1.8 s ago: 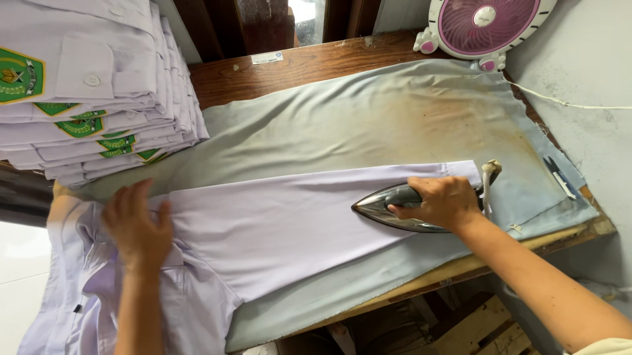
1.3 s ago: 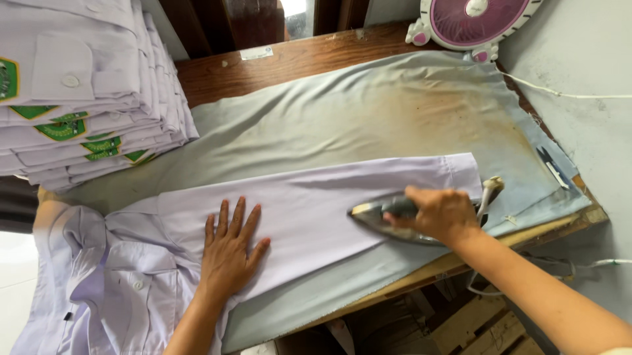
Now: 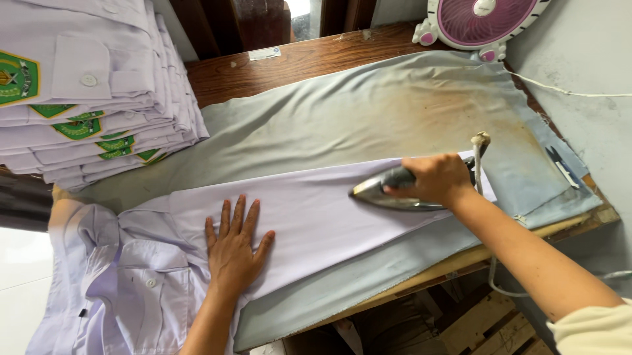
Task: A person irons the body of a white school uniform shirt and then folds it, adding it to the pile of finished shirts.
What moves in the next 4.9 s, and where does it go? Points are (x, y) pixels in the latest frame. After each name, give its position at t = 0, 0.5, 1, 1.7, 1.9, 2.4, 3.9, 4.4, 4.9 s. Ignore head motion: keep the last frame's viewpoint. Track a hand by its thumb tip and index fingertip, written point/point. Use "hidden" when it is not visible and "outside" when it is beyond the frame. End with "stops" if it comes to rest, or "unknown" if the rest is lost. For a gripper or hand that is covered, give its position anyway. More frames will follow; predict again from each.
white uniform shirt: (207, 251) (207, 251) (207, 251) (207, 251) (207, 251) (207, 251) outside (53, 30) (197, 234)
grey electric iron: (415, 189) (363, 187) (338, 241) (459, 180) (475, 178) (505, 131) stops
left hand: (272, 237)/(256, 205) (221, 219)/(217, 207) (216, 217)/(214, 205) (282, 240)/(273, 207) (282, 240)/(274, 207) (270, 235)/(267, 214) outside unknown
right hand: (386, 191)/(416, 179) (338, 196)/(358, 177) (315, 249)/(334, 231) (435, 174)/(461, 166) (453, 172)/(476, 164) (467, 124)/(483, 111) unknown

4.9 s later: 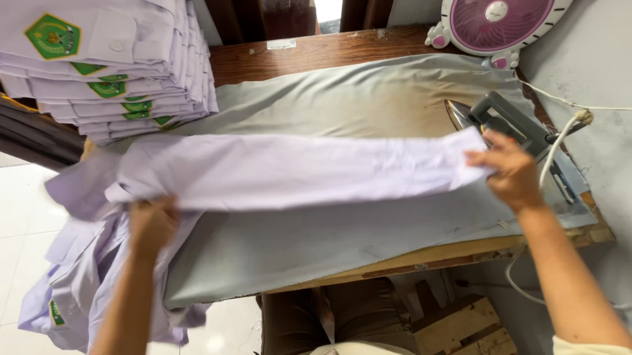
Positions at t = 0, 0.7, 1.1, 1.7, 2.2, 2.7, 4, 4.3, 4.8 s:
white uniform shirt: (183, 177) (221, 209) (232, 212) (237, 210) (258, 208) (261, 209) (269, 208) (276, 207) (268, 204)
left hand: (136, 203)/(150, 196) (203, 243)/(200, 240) (209, 264)/(194, 279) (306, 262)/(300, 234) (447, 195)/(456, 189) (466, 186)/(466, 185) (480, 186)/(474, 182) (474, 193)/(471, 187) (475, 193)/(474, 191)
right hand: (477, 166)/(474, 160) (470, 185)/(487, 183) (475, 199)/(490, 191) (469, 203)/(485, 196) (475, 213)/(473, 209) (481, 200)/(483, 197) (483, 191)/(487, 191) (491, 188)/(489, 193) (483, 189)/(477, 193)

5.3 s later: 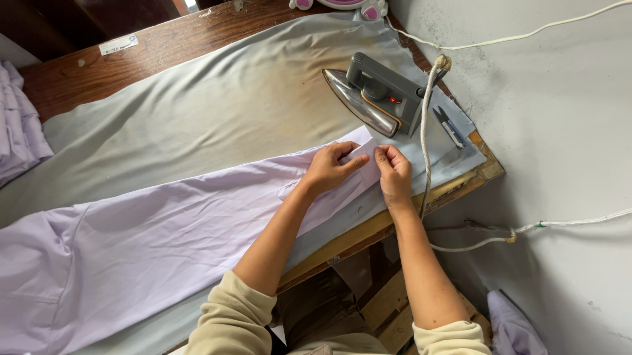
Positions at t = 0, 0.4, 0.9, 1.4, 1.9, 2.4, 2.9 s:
white uniform shirt: (118, 261) (127, 257) (120, 257) (120, 258) (118, 263) (99, 267) (99, 267)
small thread snips: (449, 127) (449, 127) (453, 127) (390, 163) (466, 150) (445, 145) (448, 145)
left hand: (368, 163)/(366, 161) (364, 164)/(358, 158) (362, 162)/(360, 157) (362, 162)/(360, 157) (360, 176)/(356, 144) (284, 241)/(272, 207) (191, 285)/(179, 254)
right hand: (376, 153)/(370, 160) (403, 171)/(405, 168) (458, 141)/(466, 141) (404, 176)/(401, 173) (465, 158)/(477, 159) (454, 162)/(455, 152) (455, 161)/(467, 148)

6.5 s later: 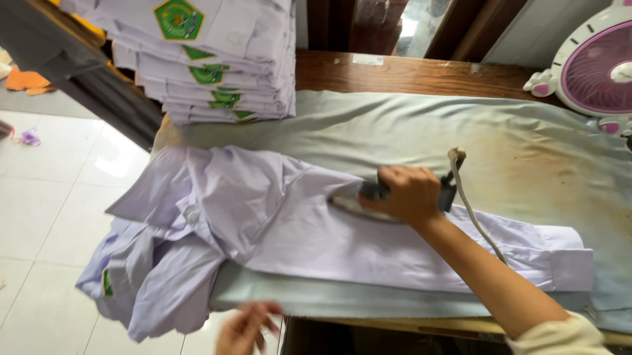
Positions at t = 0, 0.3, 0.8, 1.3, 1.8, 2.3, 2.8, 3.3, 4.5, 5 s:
white uniform shirt: (291, 217) (283, 220) (273, 220) (256, 212) (281, 219) stops
grey electric iron: (390, 200) (361, 208) (325, 200) (288, 243) (405, 293) (319, 274) (461, 300) (470, 291) (492, 219) (357, 199)
left hand: (262, 312)/(278, 315) (221, 256)/(219, 271) (215, 261)/(216, 281) (214, 259)/(220, 278) (211, 257)/(214, 279) (209, 256)/(217, 271) (281, 263)/(279, 249) (341, 261)/(330, 225) (250, 259)/(258, 236) (196, 260)/(226, 237)
right hand: (359, 197)/(391, 192) (332, 224)/(359, 207) (301, 224)/(313, 194) (258, 271)/(267, 244) (370, 287)/(410, 297) (282, 279)/(313, 271) (424, 289)/(461, 281) (437, 286)/(469, 274) (462, 210)/(502, 210) (325, 201)/(349, 190)

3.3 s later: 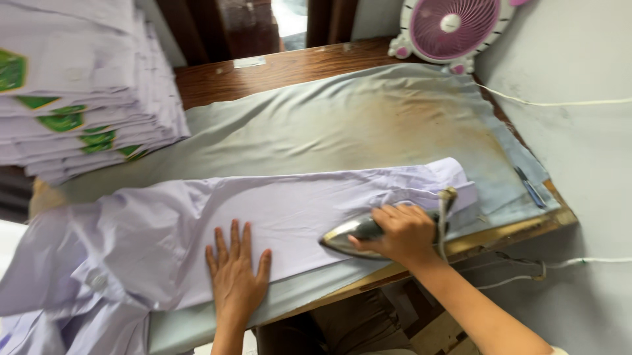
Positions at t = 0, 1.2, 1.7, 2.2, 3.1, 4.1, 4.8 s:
grey electric iron: (380, 237) (381, 170) (262, 195) (354, 225) (405, 221) (283, 212) (378, 126)
left hand: (268, 258)/(247, 229) (168, 295)/(171, 269) (103, 321)/(131, 284) (104, 323)/(131, 287) (105, 321)/(131, 289) (92, 339)/(114, 295) (103, 321)/(127, 288)
right hand: (350, 244)/(374, 223) (354, 171)/(383, 160) (230, 209)/(249, 189) (323, 220)/(354, 221) (371, 221)/(409, 219) (255, 237)/(268, 203) (352, 130)/(371, 120)

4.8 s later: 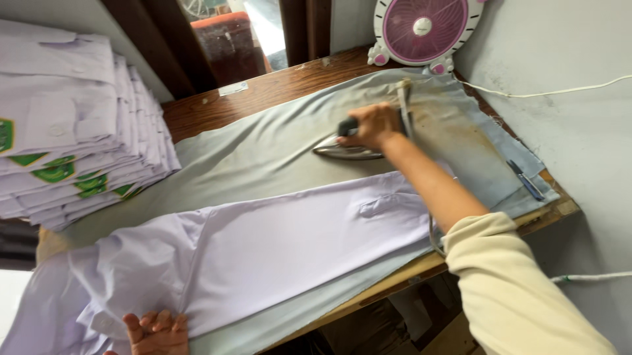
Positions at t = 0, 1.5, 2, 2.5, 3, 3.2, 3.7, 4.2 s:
white uniform shirt: (202, 268) (229, 257) (226, 260) (226, 259) (221, 261) (222, 262) (227, 260) (228, 257)
grey electric iron: (363, 138) (435, 142) stops
small thread snips: (524, 179) (522, 177) (466, 207) (465, 207) (455, 216) (457, 212) (459, 247) (456, 251)
left hand: outside/(128, 322) (417, 215)/(416, 219) (421, 213)/(421, 210) (428, 219)/(430, 211) (426, 219)/(426, 216) (422, 218)/(422, 216) (429, 223)/(428, 222) (433, 227)/(435, 229)
right hand: (336, 146)/(355, 133) (526, 190)/(531, 191) (432, 216)/(436, 213) (434, 208)/(437, 216) (431, 212)/(430, 217) (434, 221)/(437, 208) (454, 230)/(439, 247) (444, 233)/(441, 253)

